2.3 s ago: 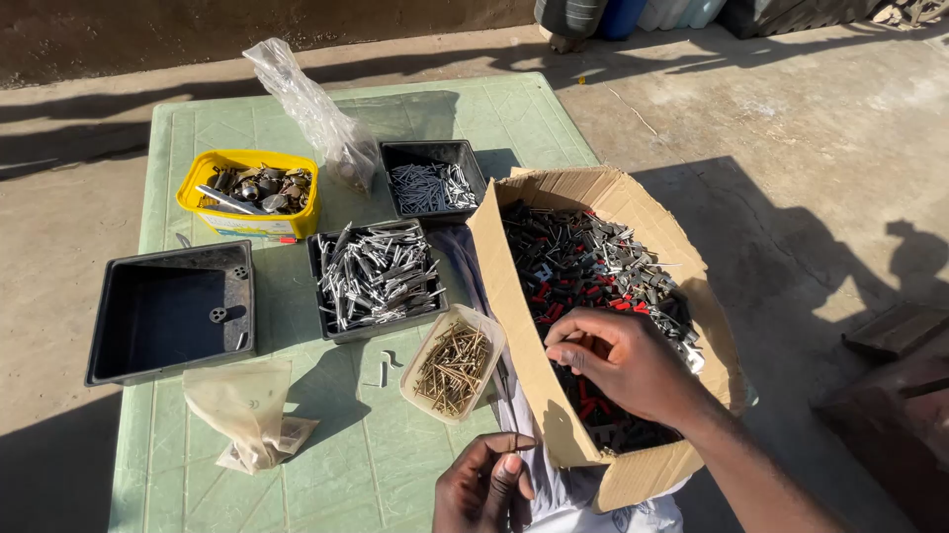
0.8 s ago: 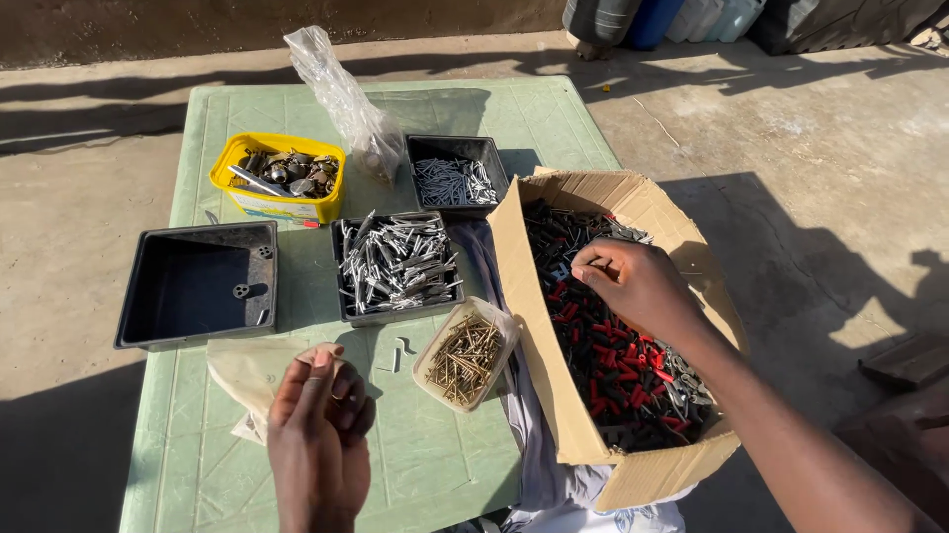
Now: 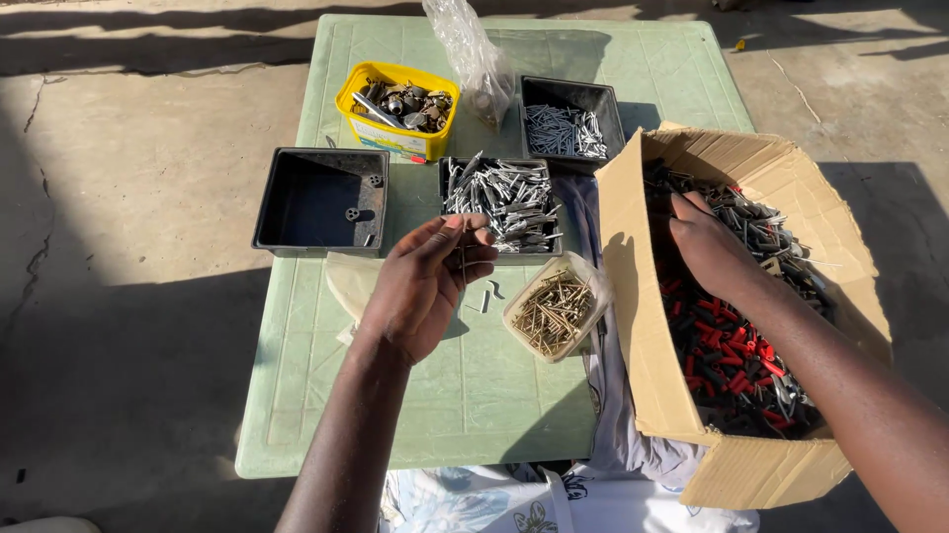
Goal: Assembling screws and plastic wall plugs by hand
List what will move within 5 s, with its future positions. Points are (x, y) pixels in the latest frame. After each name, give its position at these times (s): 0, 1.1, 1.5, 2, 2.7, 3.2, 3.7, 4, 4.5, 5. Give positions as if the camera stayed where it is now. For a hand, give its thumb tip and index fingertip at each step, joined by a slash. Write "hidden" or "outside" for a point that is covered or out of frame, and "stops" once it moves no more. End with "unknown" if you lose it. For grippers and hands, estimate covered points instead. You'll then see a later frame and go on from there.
round black plastic piece with holes: hidden (656, 329) (612, 372) (630, 385) (687, 376) (615, 398) (607, 410) (621, 426) (587, 412) (548, 414)
small black plastic sleeve: hidden (634, 350) (583, 379) (596, 392) hidden hidden hidden hidden hidden hidden
brass screw: hidden (666, 313) (635, 368) (613, 388) (652, 374) (581, 388) (574, 390) (604, 413) (579, 400) (568, 397)
left hand: (460, 220)/(484, 220) (656, 352)/(657, 336) (621, 382)/(616, 350) (570, 401)/(588, 391) (606, 380)/(610, 365) (609, 399)/(606, 382) (597, 400)/(615, 397) (633, 420)/(648, 411) (601, 408)/(615, 416) (593, 405)/(566, 436)
right hand: (656, 212)/(652, 187) (681, 296)/(680, 302) (664, 370)/(651, 373) (629, 397)/(619, 376) (689, 390)/(671, 356) (652, 424)/(645, 405) (612, 431)/(623, 411) (628, 414)/(619, 408) (609, 344)/(603, 356) (592, 353)/(587, 351)

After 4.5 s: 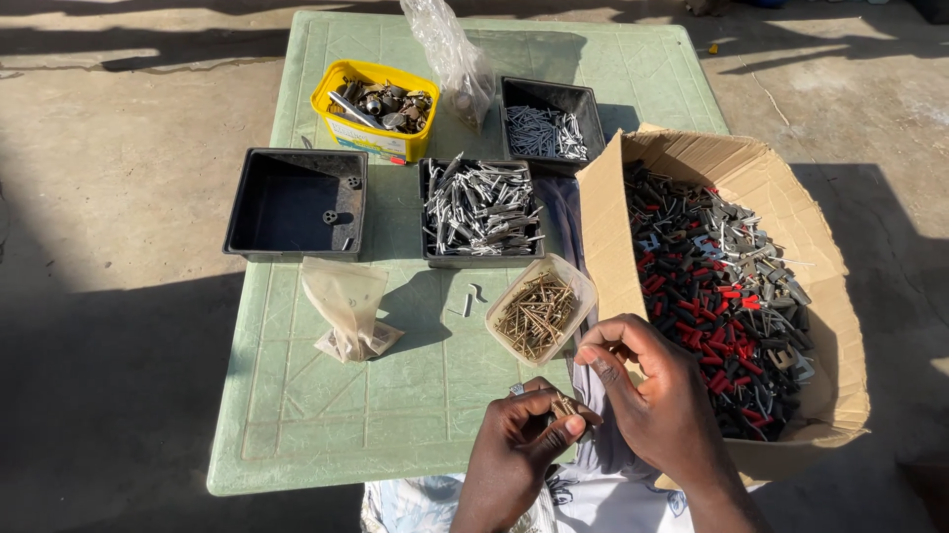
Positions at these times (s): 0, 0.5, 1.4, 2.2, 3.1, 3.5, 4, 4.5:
round black plastic piece with holes: (572, 419) (539, 424) (553, 391) hidden (349, 229) stops
small black plastic sleeve: hidden hidden hidden (494, 371) (554, 386) (588, 394) hidden hidden
brass screw: (564, 406) (552, 402) (529, 388) hidden hidden hidden hidden hidden
left hand: (586, 414)/(600, 420) (578, 409)/(551, 442) (523, 382)/(525, 387) (484, 370)/(497, 358) (526, 387)/(546, 323) (574, 396)/(593, 372) (487, 365)/(503, 365) (486, 378)/(501, 376)
right hand: (593, 349)/(587, 360) (575, 358)/(571, 355) (551, 404)/(547, 378) (569, 344)/(566, 315) (554, 405)/(548, 377) (617, 393)/(584, 388) (763, 335)/(779, 334) (663, 197)/(656, 178)

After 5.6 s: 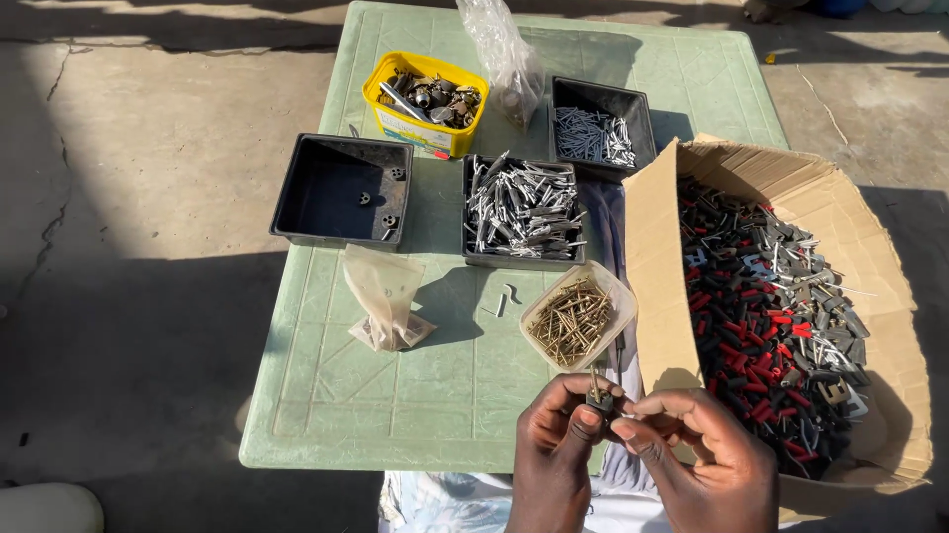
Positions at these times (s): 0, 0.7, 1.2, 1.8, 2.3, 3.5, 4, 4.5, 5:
round black plastic piece with holes: (599, 401) (639, 433) (627, 444) (567, 397) (574, 406) (485, 375) (551, 403) (558, 412) (589, 430)
small black plastic sleeve: hidden (587, 405) (583, 444) hidden hidden hidden (515, 437) hidden hidden
brass screw: (595, 381) (662, 409) (645, 433) hidden hidden (586, 386) hidden hidden hidden
left hand: (592, 409)/(613, 393) (589, 409)/(630, 391) (635, 440)/(645, 437) (559, 393)/(584, 391) (578, 405)/(590, 390) (481, 379)/(493, 367) (554, 411)/(559, 390) (556, 415)/(565, 390) (573, 430)/(596, 415)
right hand: (622, 419)/(633, 412) (669, 405)/(656, 396) (653, 422)/(643, 434) (642, 420)/(633, 400) (594, 439)/(594, 426) (593, 414)/(596, 421) (568, 446)/(559, 427) (567, 441)/(570, 445) (613, 427)/(592, 422)

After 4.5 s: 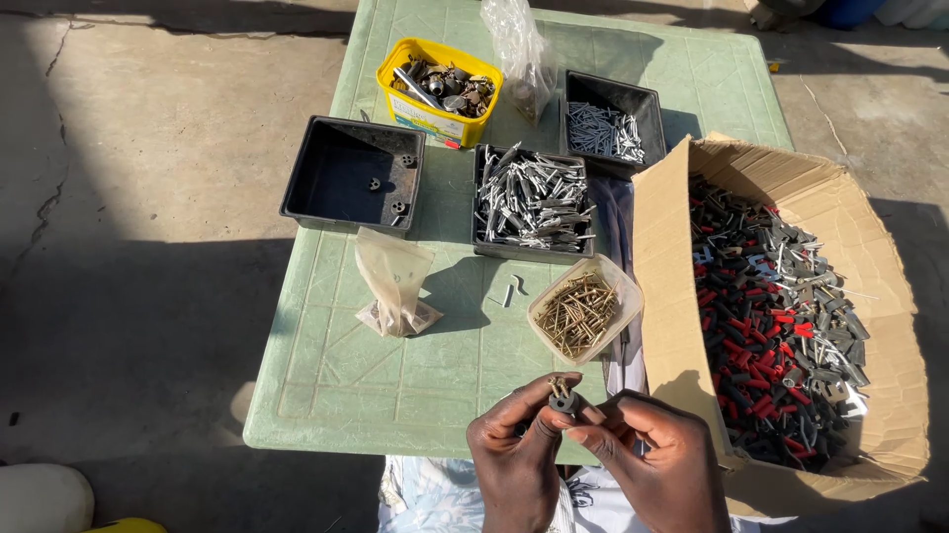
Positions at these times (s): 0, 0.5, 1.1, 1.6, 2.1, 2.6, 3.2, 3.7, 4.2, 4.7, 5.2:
round black plastic piece with holes: (564, 401) (594, 419) (456, 313) (381, 159) stops
round black plastic piece with holes: hidden hidden hidden hidden hidden hidden hidden (743, 299) (640, 410) (633, 406) (627, 402)
left hand: (567, 401)/(575, 378) (581, 418)/(606, 402) (473, 324)/(462, 297) (477, 301)/(489, 261) (591, 396)/(614, 331) (481, 384)/(508, 358) (486, 395)/(510, 372) (596, 390)/(600, 357) (637, 400)/(642, 390) (642, 411)/(640, 373) (635, 418)/(650, 381)
right hand: (574, 429)/(576, 433) (624, 413)/(603, 408) (662, 350)/(652, 342) (695, 406)/(685, 386) (619, 437)/(630, 445) (813, 283)/(805, 277) (712, 213)/(715, 228) (755, 317)/(751, 300) (654, 430)/(662, 406) (666, 423)/(662, 413) (645, 429)/(659, 413)

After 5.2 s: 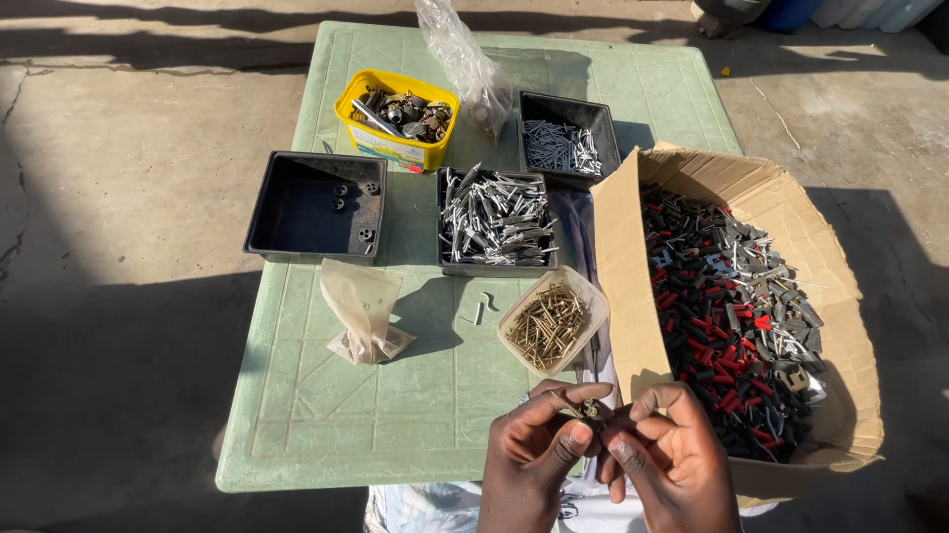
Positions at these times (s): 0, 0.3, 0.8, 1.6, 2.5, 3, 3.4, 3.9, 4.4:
round black plastic piece with holes: (592, 413) (590, 419) (595, 435) (597, 429) (561, 324) (543, 311) (486, 322) (322, 223) (314, 237)
pair of brass screws: hidden hidden (617, 435) (605, 437) (591, 299) (602, 308) hidden hidden hidden
left hand: (594, 430)/(610, 391) (590, 422)/(602, 391) (557, 446)/(598, 416) (588, 431)/(610, 409) (565, 335)/(563, 311) (550, 318)/(546, 298) (494, 329)/(488, 309) (348, 225)/(330, 228) (526, 438)/(515, 379)
right hand: (612, 438)/(626, 420) (616, 446)/(623, 419) (632, 428)/(602, 422) (620, 429)/(614, 423) (624, 300)/(620, 302) (631, 306)/(629, 309) (656, 308)/(637, 295) (791, 357)/(774, 343) (671, 232)/(651, 200)

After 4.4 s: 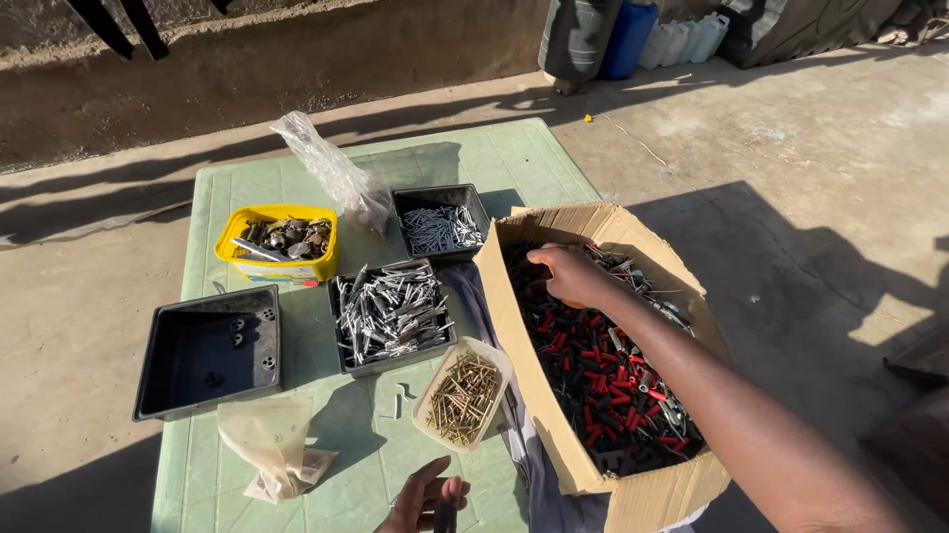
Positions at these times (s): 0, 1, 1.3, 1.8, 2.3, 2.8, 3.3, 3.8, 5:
round black plastic piece with holes: hidden (515, 448) (504, 456) (490, 465) (442, 451) (438, 461) (447, 455) (425, 388) (259, 328)
brass screw: hidden (496, 450) (487, 459) (484, 476) (479, 460) (475, 445) (470, 432) hidden hidden
left hand: (462, 522)/(446, 461) (505, 446)/(506, 452) (499, 460)/(498, 457) (519, 480)/(511, 442) (448, 453)/(450, 427) (443, 467)/(462, 429) (459, 452)/(468, 436) (424, 382)/(449, 382) (242, 366)/(230, 365)
right hand: (551, 279)/(527, 256) (544, 460)/(535, 429) (542, 463)/(526, 444) (518, 469)/(516, 453) (486, 408)/(481, 397) (479, 455)/(461, 453) (492, 423)/(490, 428) (515, 383)/(512, 379) (596, 314)/(591, 320)

